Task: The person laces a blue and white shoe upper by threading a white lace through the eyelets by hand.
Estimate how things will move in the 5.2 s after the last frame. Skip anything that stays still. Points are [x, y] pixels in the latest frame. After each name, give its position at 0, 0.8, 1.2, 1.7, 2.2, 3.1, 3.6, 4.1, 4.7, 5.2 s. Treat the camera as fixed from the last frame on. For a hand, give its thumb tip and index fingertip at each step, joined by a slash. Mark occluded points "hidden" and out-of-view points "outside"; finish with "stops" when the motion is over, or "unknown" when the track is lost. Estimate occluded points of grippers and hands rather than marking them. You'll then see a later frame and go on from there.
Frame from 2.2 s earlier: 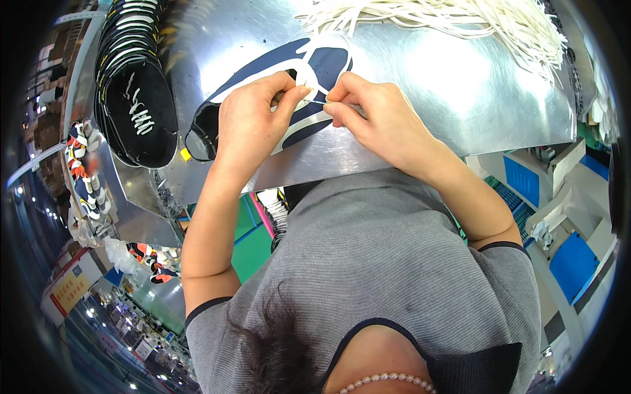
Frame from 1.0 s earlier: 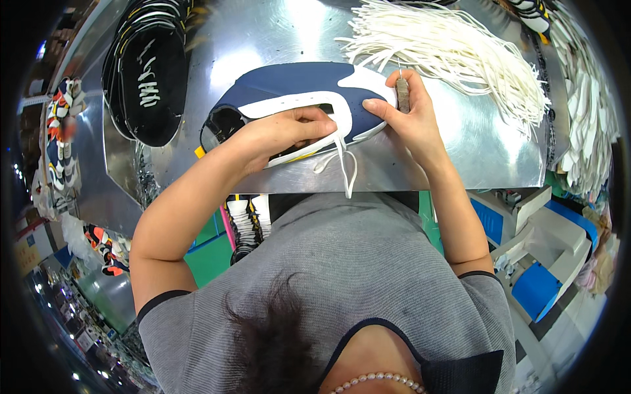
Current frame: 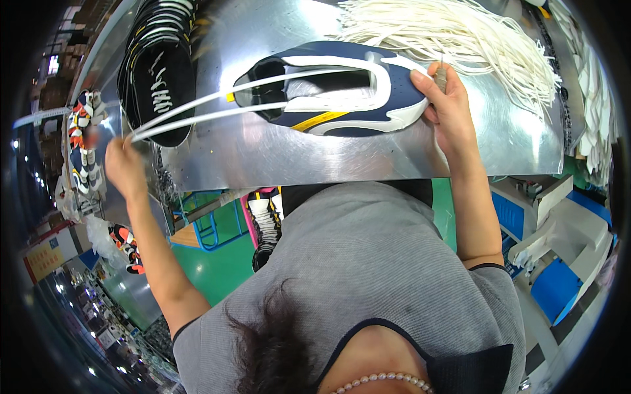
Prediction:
blue and white shoe upper: [330, 89] [332, 90] [322, 104] [329, 101] [330, 107] [329, 113] [326, 106] [335, 107] [332, 114] [332, 116]
white shoelace: [246, 98] [362, 105] [360, 113] [364, 117] [372, 144] [264, 88] [357, 109] [355, 108] [361, 120] [368, 116]
awl with wrapped handle: [441, 77] [385, 77] [373, 81] [391, 101] hidden hidden hidden [369, 137] [397, 123] [405, 72]
left hand: [125, 141]/[124, 141] [338, 76]/[336, 66] [337, 72]/[340, 95] [341, 94]/[337, 85] [357, 104]/[355, 108] [89, 154]/[94, 113] [334, 132]/[329, 124] [339, 131]/[321, 114] [340, 142]/[331, 134] [341, 150]/[334, 137]
right hand: [411, 75]/[423, 73] [357, 85]/[354, 86] [350, 85]/[362, 67] [368, 96]/[374, 90] [355, 103]/[363, 101] [367, 64]/[369, 56] [394, 66]/[396, 54] [365, 140]/[372, 136] [380, 126]/[384, 114] [377, 79]/[370, 65]

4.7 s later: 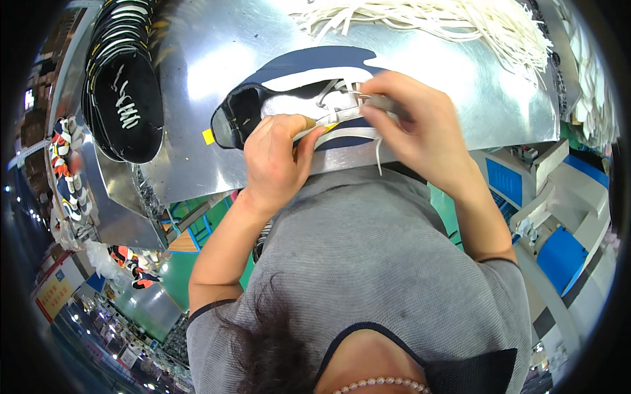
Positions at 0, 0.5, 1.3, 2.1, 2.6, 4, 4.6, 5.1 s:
blue and white shoe upper: [306, 100] [306, 102] [303, 111] [300, 96] [308, 94] [294, 76] [300, 73] [300, 83]
white shoelace: [340, 102] [347, 98] [332, 117] [334, 94] [343, 88] [331, 70] [331, 64] [328, 80]
awl with wrapped handle: [383, 102] [387, 42] [367, 105] [397, 87] [418, 78] [365, 50] [376, 110] hidden
left hand: [319, 130]/[307, 123] [321, 139]/[311, 126] [315, 109]/[295, 86] [297, 96]/[273, 66] [318, 138]/[305, 98] [326, 102]/[307, 81] [325, 95]/[305, 85] [321, 117]/[302, 109]
right hand: [363, 107]/[366, 94] [353, 54]/[343, 39] [344, 103]/[353, 98] [371, 95]/[382, 78] [390, 86]/[396, 73] [332, 43]/[330, 42] [358, 107]/[365, 103] [347, 105]/[350, 106]

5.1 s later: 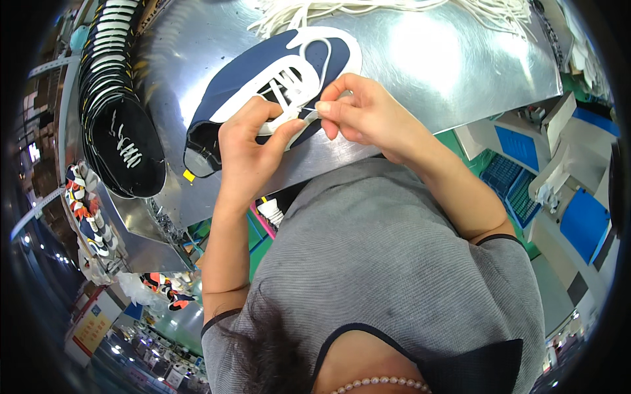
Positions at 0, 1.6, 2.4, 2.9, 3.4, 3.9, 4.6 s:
blue and white shoe upper: [271, 97] [282, 105] [271, 111] [273, 110] [272, 110] [275, 111] [279, 109]
white shoelace: [296, 87] [293, 106] [304, 114] [306, 114] [290, 130] [309, 115] [295, 109]
awl with wrapped handle: hidden hidden [326, 81] [336, 88] [333, 79] [329, 71] [321, 108]
left hand: [300, 124]/[279, 120] [299, 136]/[290, 128] [291, 105]/[260, 86] [289, 107]/[257, 86] [271, 110]/[257, 87] [282, 109]/[240, 75] [282, 103]/[264, 74]
right hand: [318, 107]/[325, 107] outside [301, 85]/[303, 73] [311, 95]/[317, 86] [285, 106]/[283, 92] [308, 81]/[308, 67] [309, 124]/[294, 118]

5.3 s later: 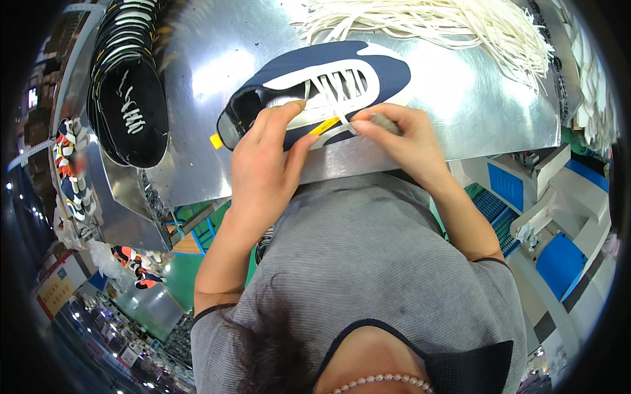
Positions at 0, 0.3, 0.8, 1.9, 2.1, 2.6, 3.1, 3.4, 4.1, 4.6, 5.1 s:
blue and white shoe upper: [314, 93] [306, 95] [304, 94] [303, 107] [309, 112] [308, 111] [307, 98] [289, 105] [293, 96] [166, 145] [136, 118]
white shoelace: [336, 91] [329, 90] [328, 86] [331, 101] [332, 102] [329, 109] [339, 91] [315, 95] [319, 91] [190, 100] [134, 114]
awl with wrapped handle: [385, 124] [363, 110] [364, 119] [358, 56] [352, 55] [343, 75] [381, 57] [339, 106] [366, 100] [381, 34] [384, 12]
left hand: [313, 136]/[300, 102] [313, 126]/[302, 106] [320, 115]/[301, 105] [314, 147]/[304, 119] [299, 136]/[311, 123] [282, 139]/[298, 135] [250, 146]/[241, 134] [276, 164]/[251, 142] [267, 130]/[287, 100] [180, 146]/[171, 127] [184, 66]/[152, 54]
right hand: [361, 119]/[359, 116] [328, 115]/[332, 120] [343, 115]/[345, 112] [329, 57]/[334, 48] [328, 63]/[330, 54] [323, 86]/[328, 79] [352, 61]/[353, 59] [323, 115]/[313, 93] [337, 108]/[350, 100] [366, 41]/[353, 23] [377, 15]/[376, 5]

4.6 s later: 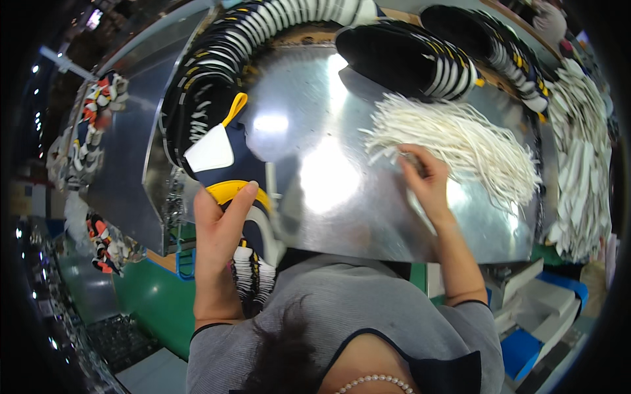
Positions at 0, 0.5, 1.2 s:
blue and white shoe upper: [235, 177] [200, 133] [212, 127]
white shoelace: [266, 153] [201, 129] [214, 123]
awl with wrapped handle: [414, 163] [420, 142] [373, 227]
blue and white shoe upper: [386, 59] [386, 59] [313, 125]
left hand: [253, 185]/[249, 167] [259, 117]/[240, 89] [314, 122]/[315, 105]
right hand: [402, 164]/[400, 149] [414, 143]/[416, 135] [348, 252]/[337, 240]

